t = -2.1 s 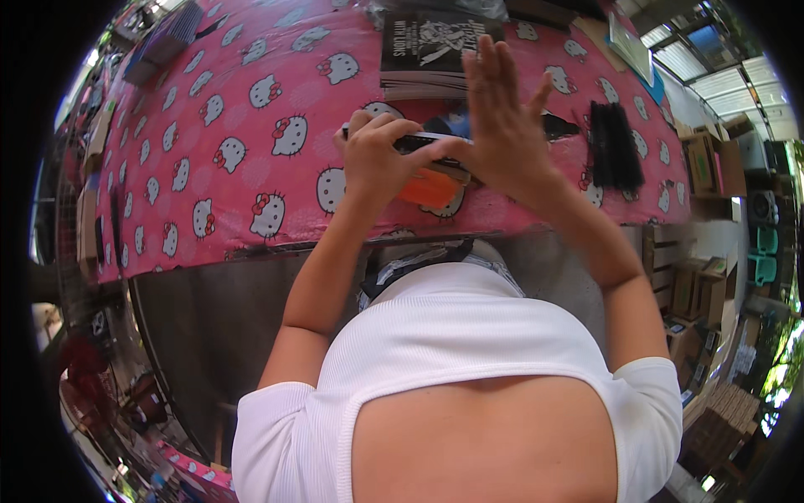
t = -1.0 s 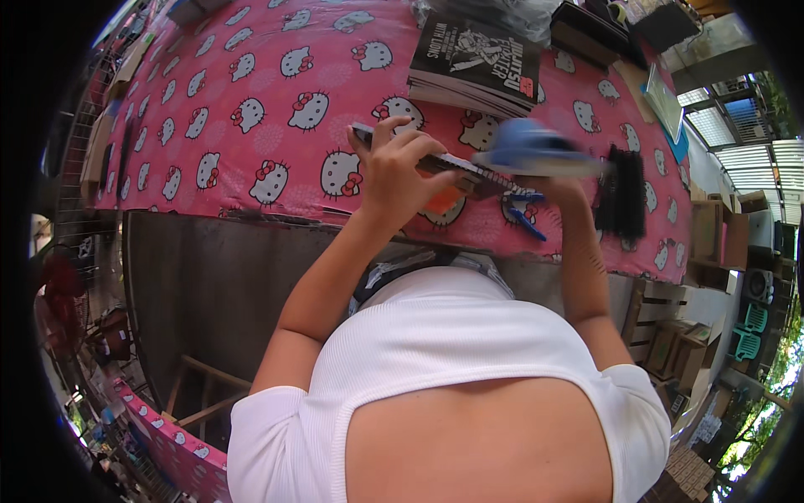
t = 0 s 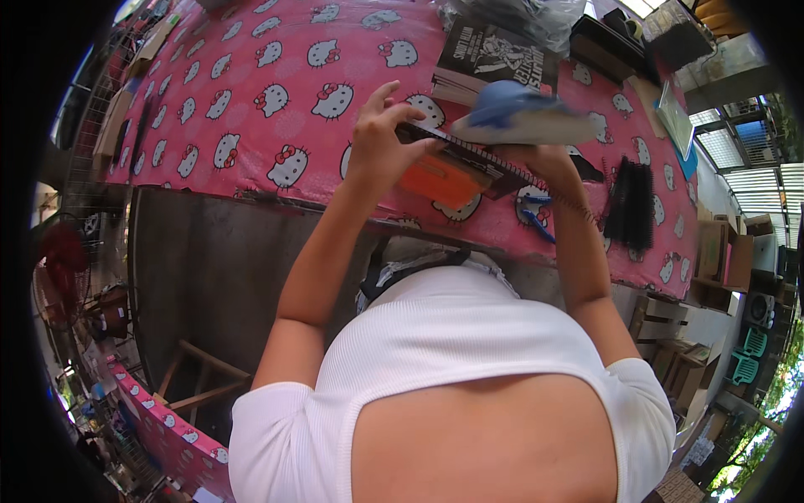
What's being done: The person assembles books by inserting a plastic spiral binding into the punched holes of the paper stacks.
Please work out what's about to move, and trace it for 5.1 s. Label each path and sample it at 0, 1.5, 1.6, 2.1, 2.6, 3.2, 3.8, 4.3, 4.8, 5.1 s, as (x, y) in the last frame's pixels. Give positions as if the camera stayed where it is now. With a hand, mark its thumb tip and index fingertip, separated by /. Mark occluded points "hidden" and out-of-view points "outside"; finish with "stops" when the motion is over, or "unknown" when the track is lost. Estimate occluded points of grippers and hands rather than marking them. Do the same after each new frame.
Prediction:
black Jiujitsu notebook: (467, 161) (411, 128) (414, 131) (424, 116) (321, 123) stops
black Jiujitsu notebook: (499, 60) (499, 60) (499, 60) (499, 60) (502, 57) (480, 144) (457, 151) (449, 144) (445, 159) (449, 146)
blue slide sandal: (521, 118) (501, 135) stops
blue-handled pliers: (534, 213) (499, 215) (488, 203) (502, 189) (549, 209) stops
black plastic spiral coil: (502, 163) (462, 144) (465, 146) (426, 111) (291, 119) hidden hidden hidden hidden hidden
black plastic spiral coil: hidden hidden hidden hidden hidden hidden (617, 175) (536, 170) (517, 187) (528, 171)
left hand: (429, 140)/(422, 113) (452, 180)/(444, 166) (449, 184)/(446, 168) (382, 129)/(363, 138) (300, 118)/(272, 116) (425, 124)/(427, 85) (442, 156)/(393, 90) (502, 168)/(505, 152) (497, 192)/(500, 179) (505, 173)/(502, 158)
right hand: (491, 140)/(482, 111) (496, 225)/(507, 194) (479, 220)/(491, 185) (505, 193)/(510, 182) (541, 80)/(564, 82) (497, 193)/(504, 167) (608, 171)/(614, 163) (541, 172)/(540, 156) (525, 196)/(521, 182) (529, 177)/(530, 168)

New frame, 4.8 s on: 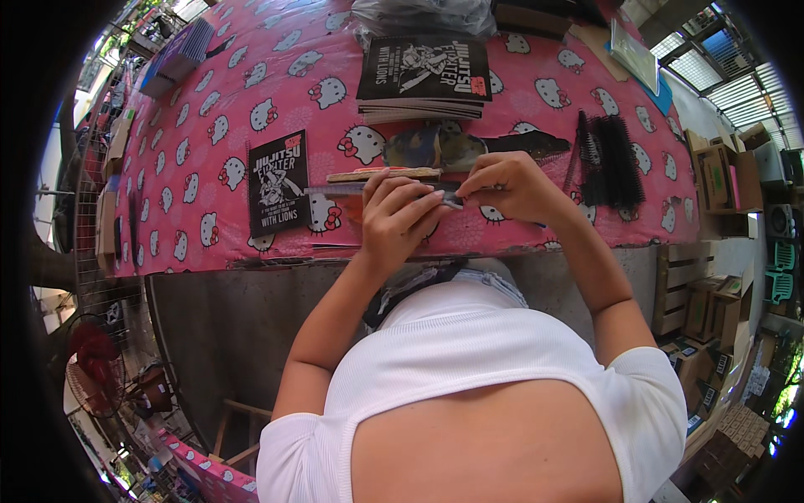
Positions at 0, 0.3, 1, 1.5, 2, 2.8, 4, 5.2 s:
black Jiujitsu notebook: (377, 195) (376, 182) (362, 183) (358, 189) (358, 203) (391, 191) stops
blue slide sandal: (433, 147) (433, 147) (433, 147) (433, 147) (433, 147) (457, 162) (423, 125) (394, 150)
black plastic spiral coil: (460, 196) (468, 176) (458, 168) (456, 167) (457, 176) (458, 192) (402, 170) (409, 171)
left hand: (442, 208)/(438, 195) (445, 186)/(436, 173) (444, 176)/(430, 161) (438, 173)/(431, 171) (429, 201)/(422, 192) (422, 197)/(407, 178) (354, 170)/(332, 147) (386, 182)/(366, 169)
right hand: (472, 203)/(462, 191) (470, 182)/(468, 172) (459, 170)/(460, 157) (457, 168)/(460, 158) (479, 156)/(475, 148) (473, 174)/(464, 152) (446, 143)/(436, 110) (420, 225)/(460, 147)

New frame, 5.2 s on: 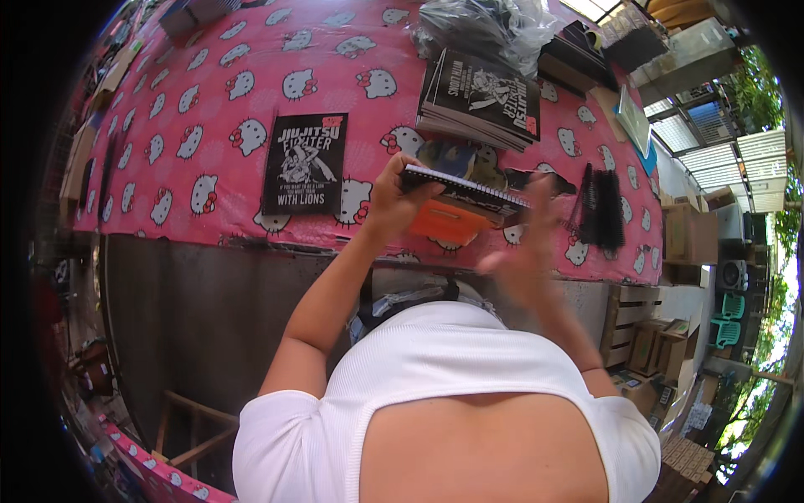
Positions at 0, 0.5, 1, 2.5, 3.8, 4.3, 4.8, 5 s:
black Jiujitsu notebook: (462, 196) (485, 208) (492, 204) (437, 178) (318, 153) (311, 156) stops
blue slide sandal: (459, 161) (473, 158) (529, 150) (476, 165) stops
black plastic spiral coil: (467, 184) (491, 199) (495, 190) (473, 192) hidden hidden hidden hidden
left hand: (441, 188)/(426, 170) (452, 195)/(444, 172) (440, 189)/(429, 166) (464, 227)/(461, 216) (352, 141)/(328, 111) (352, 153)/(326, 126) (356, 154)/(323, 123) (436, 164)/(410, 116)
right hand: (484, 236)/(534, 178) (498, 173)/(501, 153) (489, 173)/(481, 146) (514, 246)/(522, 219) unknown

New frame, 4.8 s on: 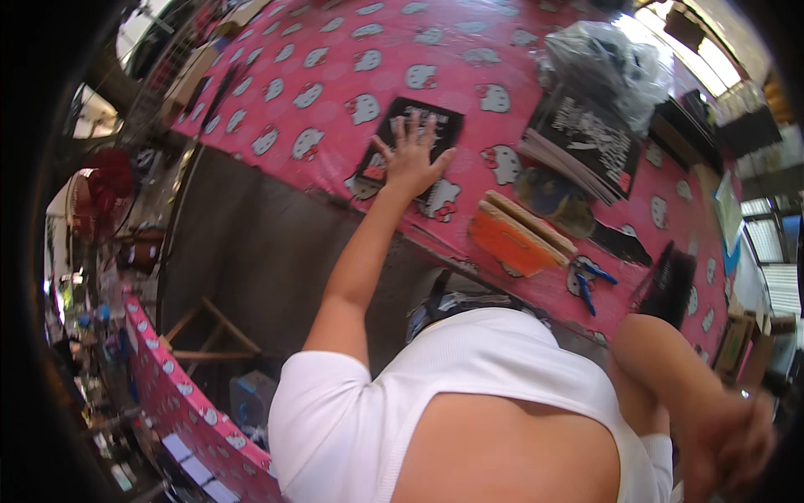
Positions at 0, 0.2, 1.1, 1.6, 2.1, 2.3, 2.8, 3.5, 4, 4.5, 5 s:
black Jiujitsu notebook: (587, 138) (587, 138) (533, 231) (534, 219) (527, 225) (522, 231) (529, 228) stops
blue slide sandal: (554, 201) (554, 201) (554, 201) (554, 201) (554, 201) (554, 201) (554, 201) (554, 201) (554, 201) (561, 193) (585, 225)
black plastic spiral coil: hidden hidden hidden (681, 253) (592, 269) (578, 274) (589, 268) (587, 262) (581, 261) (579, 260) (574, 253)
left hand: (455, 156)/(433, 118) (522, 188)/(511, 135) (556, 228)/(579, 184) (576, 252)/(577, 241) (569, 264)/(572, 253) (559, 276)/(564, 266) (575, 266)/(574, 252) (567, 255)/(570, 245) (563, 254)/(575, 229) (553, 252)/(552, 230) (554, 253)/(550, 232)
right hand: (717, 479)/(740, 461) (664, 177)/(670, 176) (546, 274)/(553, 256) (678, 248)/(682, 248) (598, 281)/(600, 263) (586, 289)/(586, 271) (590, 279)/(592, 266) (590, 265)/(598, 257) (580, 263)/(589, 256) (578, 232)/(583, 210) (588, 234)/(591, 216)

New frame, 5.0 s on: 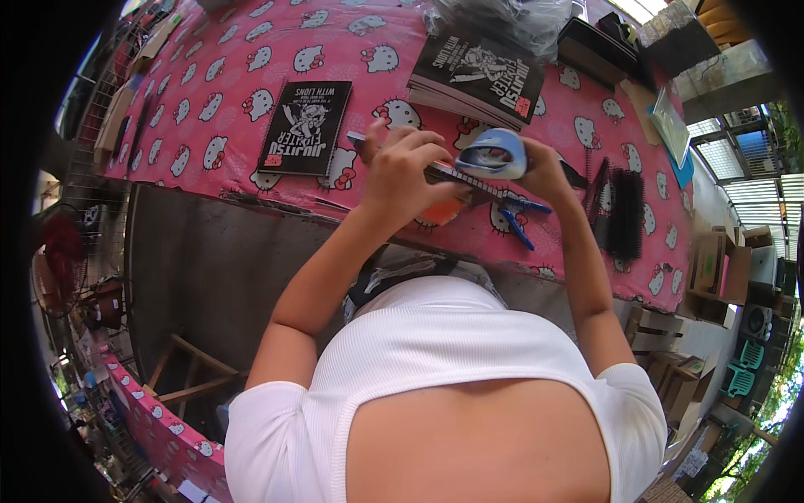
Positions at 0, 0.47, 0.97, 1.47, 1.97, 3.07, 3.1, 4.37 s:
black Jiujitsu notebook: (427, 169) (441, 170) (421, 167) (438, 168) (398, 139) (305, 124) stops
blue slide sandal: (491, 156) (483, 126) (436, 120) (416, 132) stops
blue-handled pliers: (518, 219) (518, 219) (518, 219) (518, 219) (491, 238) (514, 203) (521, 215) (521, 215)
black plastic spiral coil: (484, 187) (474, 180) (447, 168) (445, 161) (450, 164) (273, 123) (272, 125) hidden
left hand: (458, 191)/(447, 170) (411, 164)/(399, 140) (379, 142)/(370, 120) (374, 140)/(365, 123) (421, 206)/(420, 188) (264, 145)/(257, 156) (265, 148)/(258, 157) (268, 150)/(263, 147)
right hand: (501, 166)/(500, 147) (471, 150)/(469, 129) (443, 137)/(422, 114) (482, 180)/(496, 140) (479, 244)/(490, 215) (511, 204)/(527, 186) (511, 197)/(528, 180) unknown

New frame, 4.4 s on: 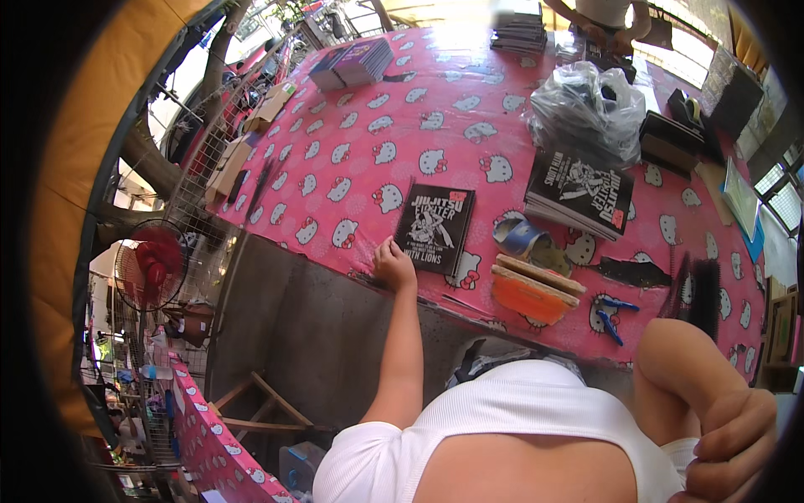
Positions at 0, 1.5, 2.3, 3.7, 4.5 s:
black Jiujitsu notebook: (580, 190) (537, 283) (532, 274) stops
black plastic spiral coil: hidden hidden (638, 265) (601, 300) (606, 298)
left hand: (395, 239)/(390, 235) (569, 308)/(578, 263) (582, 292)/(579, 281) (582, 299)/(580, 288) (585, 301)/(587, 284)

